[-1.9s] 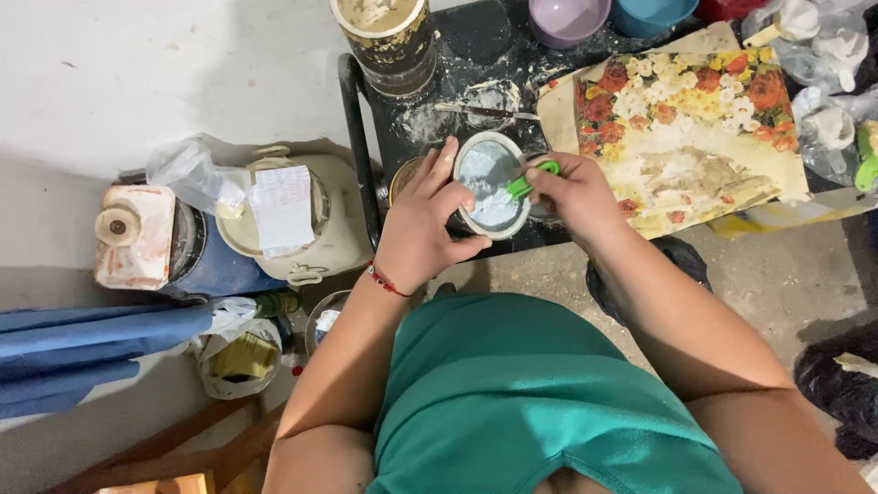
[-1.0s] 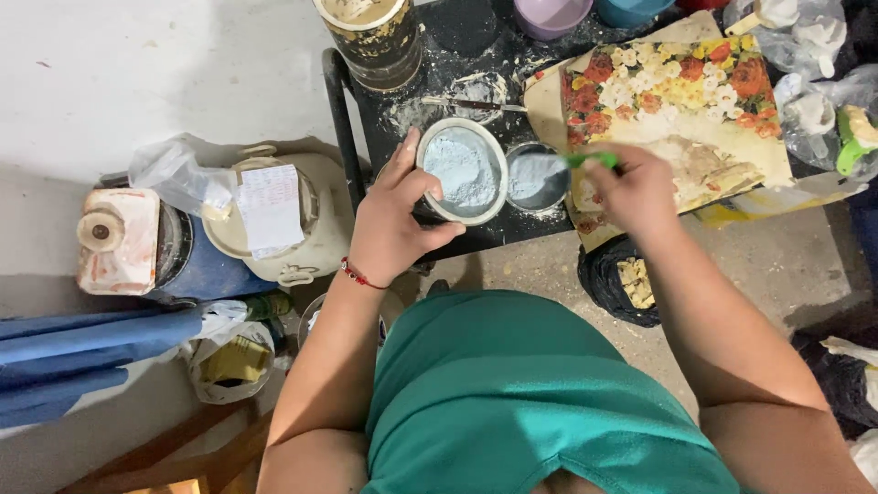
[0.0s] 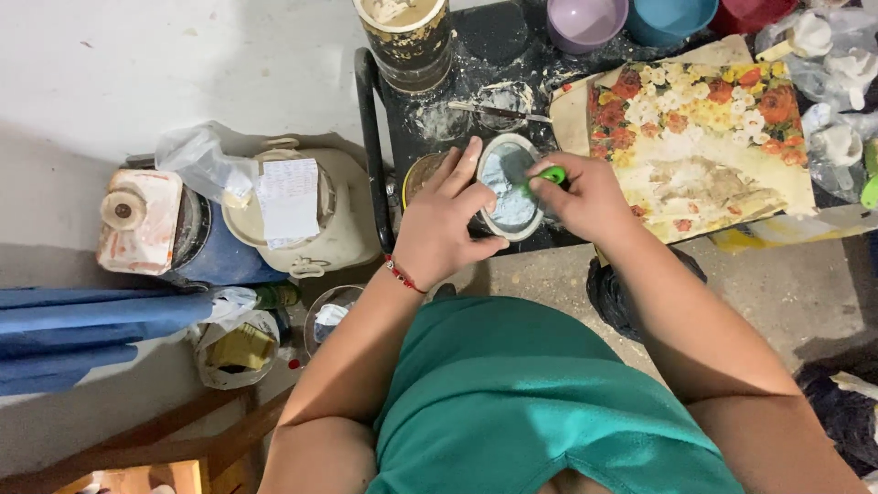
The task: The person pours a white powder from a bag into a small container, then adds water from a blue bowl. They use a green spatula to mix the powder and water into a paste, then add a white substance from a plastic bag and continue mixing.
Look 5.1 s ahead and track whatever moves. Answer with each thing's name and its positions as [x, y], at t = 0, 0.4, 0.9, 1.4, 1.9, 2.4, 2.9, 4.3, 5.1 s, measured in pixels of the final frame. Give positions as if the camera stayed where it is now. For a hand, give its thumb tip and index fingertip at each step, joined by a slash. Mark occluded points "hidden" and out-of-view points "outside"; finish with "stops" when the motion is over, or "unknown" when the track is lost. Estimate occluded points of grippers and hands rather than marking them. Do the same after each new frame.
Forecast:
tall white-rimmed canister of pale blue powder: [498, 187] [500, 184] [492, 173] [490, 174] [497, 181] [499, 178] [484, 169] [493, 180] [463, 170]
green spatula: [535, 181] [544, 180] [629, 154] [615, 167] [532, 184] [561, 171] [588, 190] [545, 172] [589, 188]
left hand: [503, 239]/[485, 206] [500, 237]/[485, 205] [493, 228]/[471, 200] [490, 229]/[469, 198] [500, 235]/[484, 203] [500, 234]/[481, 199] [486, 218]/[460, 189] [496, 230]/[474, 203] [459, 219]/[432, 192]
right hand: [532, 186]/[528, 183] [560, 164]/[556, 161] [656, 136]/[654, 134] [628, 170]/[615, 162] [539, 174]/[534, 172] [591, 155]/[585, 151] [602, 191]/[596, 181] [571, 159]/[567, 156] [598, 192]/[597, 178]

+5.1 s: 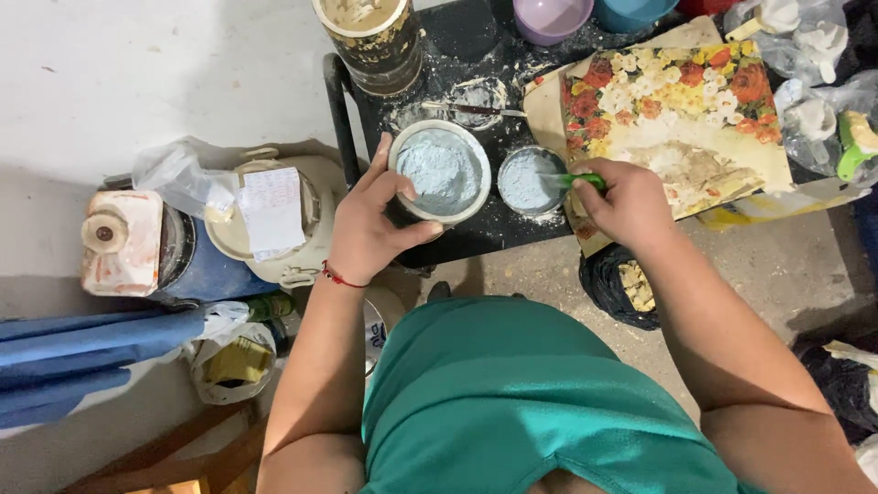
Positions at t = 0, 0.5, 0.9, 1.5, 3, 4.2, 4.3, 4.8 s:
tall white-rimmed canister of pale blue powder: [438, 173] [433, 176] [431, 173] [406, 173] outside [472, 9] stops
blue plastic bowl: [632, 8] [632, 8] [632, 8] [632, 8] [632, 8] [685, 6] [680, 36] [604, 120]
left hand: [438, 223]/[408, 197] [432, 222]/[401, 199] [427, 226]/[399, 197] [396, 206]/[379, 183] [518, 8]/[481, 3] [511, 189]/[503, 166] [500, 181]/[502, 155] [500, 205]/[480, 164]
right hand: [577, 185]/[575, 171] [495, 207]/[499, 182] [618, 162]/[621, 156] outside [808, 372]/[817, 328] [673, 68]/[698, 61] [672, 98]/[700, 89] [607, 173]/[627, 153]

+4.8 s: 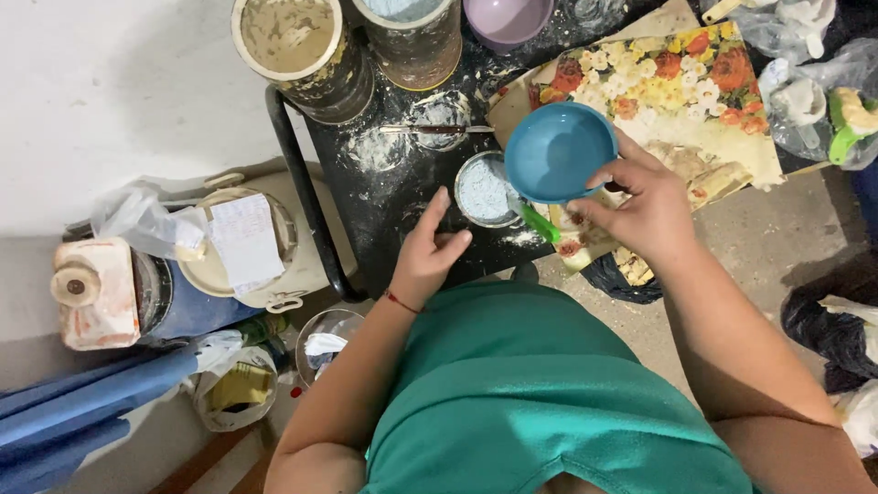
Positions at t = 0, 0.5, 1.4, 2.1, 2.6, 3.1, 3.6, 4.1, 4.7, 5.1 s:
green spatula: [532, 218] [532, 218] [532, 218] [532, 218] [532, 218] [532, 218] [535, 183] [518, 187] [524, 177] [517, 183]
blue plastic bowl: [560, 152] [556, 157] [557, 152] [597, 56] outside outside stops
left hand: [467, 234]/[442, 190] [475, 261]/[454, 211] [476, 266]/[455, 217] [464, 266]/[449, 227] [445, 277]/[443, 256] [471, 246]/[442, 199] [505, 231]/[468, 148] [501, 228]/[468, 153] [499, 219]/[470, 157] [498, 215]/[474, 162]
right hand: [571, 199]/[589, 178] [570, 196]/[590, 185] [574, 194]/[586, 183] [606, 104]/[633, 83] [593, 20]/[628, 15] [525, 240]/[512, 177] [524, 194]/[514, 180] [505, 191]/[492, 185] [504, 189]/[500, 178] [498, 197]/[495, 188]

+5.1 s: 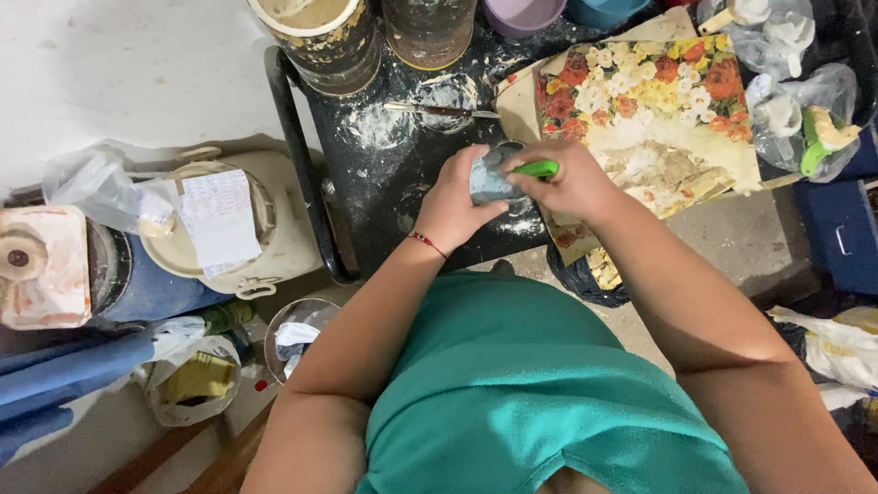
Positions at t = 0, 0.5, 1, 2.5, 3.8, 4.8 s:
green spatula: [528, 169] [534, 177] [546, 174] [758, 358] [808, 318] [840, 327]
small dark mixing cup: [499, 174] [500, 175] [498, 174] [700, 299] [788, 279] [765, 257]
left hand: [505, 200]/[484, 146] [504, 198]/[486, 148] [504, 200]/[480, 141] [700, 326]/[727, 276] [792, 302]/[825, 269] [770, 303]/[791, 211]
right hand: [509, 180]/[506, 171] [517, 187]/[514, 180] [530, 184]/[524, 177] [747, 365]/[768, 344] [810, 325]/[818, 312] [838, 338]/[852, 318]

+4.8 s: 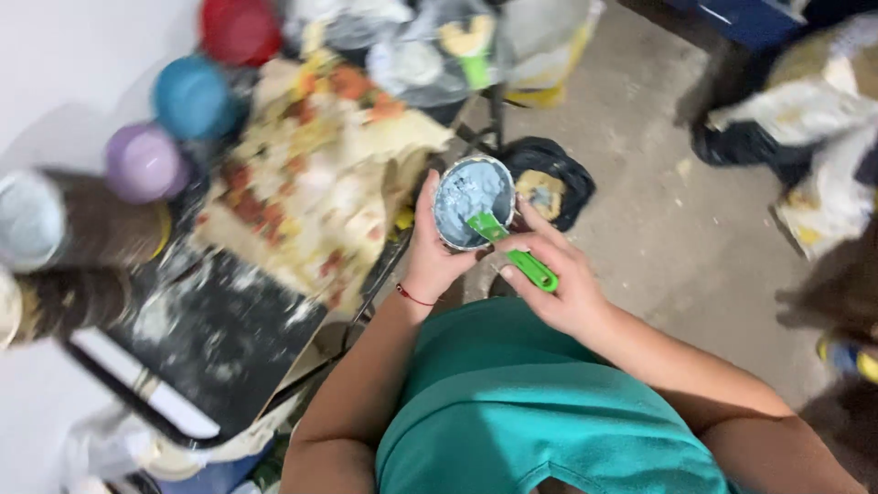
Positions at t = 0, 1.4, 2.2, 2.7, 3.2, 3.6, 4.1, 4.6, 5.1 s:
green spatula: [513, 251] [209, 368] [205, 325] [202, 325] [215, 321] [254, 353] [278, 343] [294, 305] [316, 268]
small dark mixing cup: [473, 203] [218, 347] [232, 337] [231, 336] [230, 337] [220, 343] [222, 340] [225, 334] [222, 344]
left hand: [491, 247]/[432, 171] [258, 371]/[196, 322] [264, 358]/[208, 314] [264, 355]/[211, 314] [264, 357]/[210, 316] [278, 348]/[184, 316] [268, 336]/[184, 321] [271, 329]/[188, 311] [258, 334]/[166, 317]
right hand: [504, 269]/[499, 247] [205, 379]/[191, 375] [200, 341]/[194, 334] [199, 343]/[201, 335] [209, 336]/[212, 326] [258, 364]/[236, 355] [304, 363]/[281, 355] [291, 299]/[292, 294] [325, 252]/[321, 256]

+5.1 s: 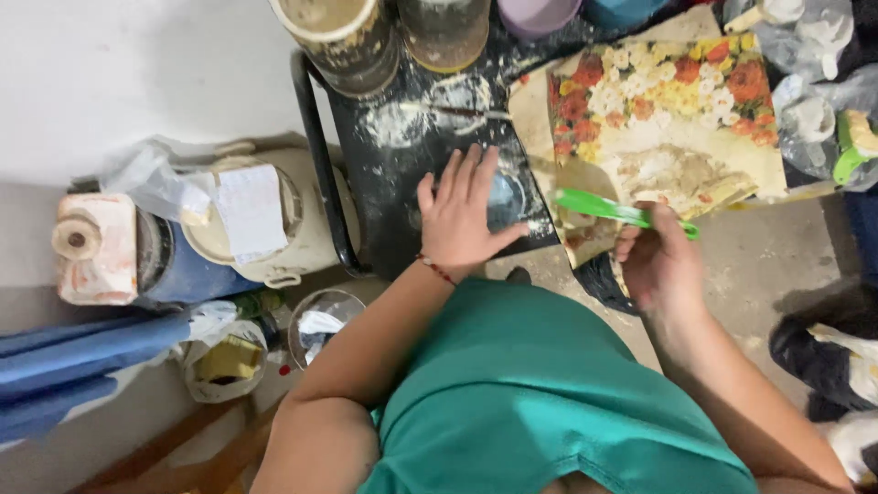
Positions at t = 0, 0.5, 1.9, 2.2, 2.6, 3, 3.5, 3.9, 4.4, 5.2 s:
green spatula: [624, 214] [649, 198] outside outside outside outside [542, 175] [524, 204] [503, 227] [516, 217]
left hand: [531, 226]/[494, 149] [459, 13]/outside [429, 231]/[414, 188] [434, 256]/[425, 219] [440, 264]/[429, 227] [441, 270]/[432, 239] [452, 268]/[445, 240] [457, 255]/[446, 237] [497, 242]/[458, 173] [492, 237]/[458, 175]
right hand: [660, 211]/[640, 209] [695, 205]/[682, 215] outside outside outside outside [565, 169]/[572, 173] [519, 205]/[519, 195] [491, 237]/[484, 225] [500, 222]/[499, 213]

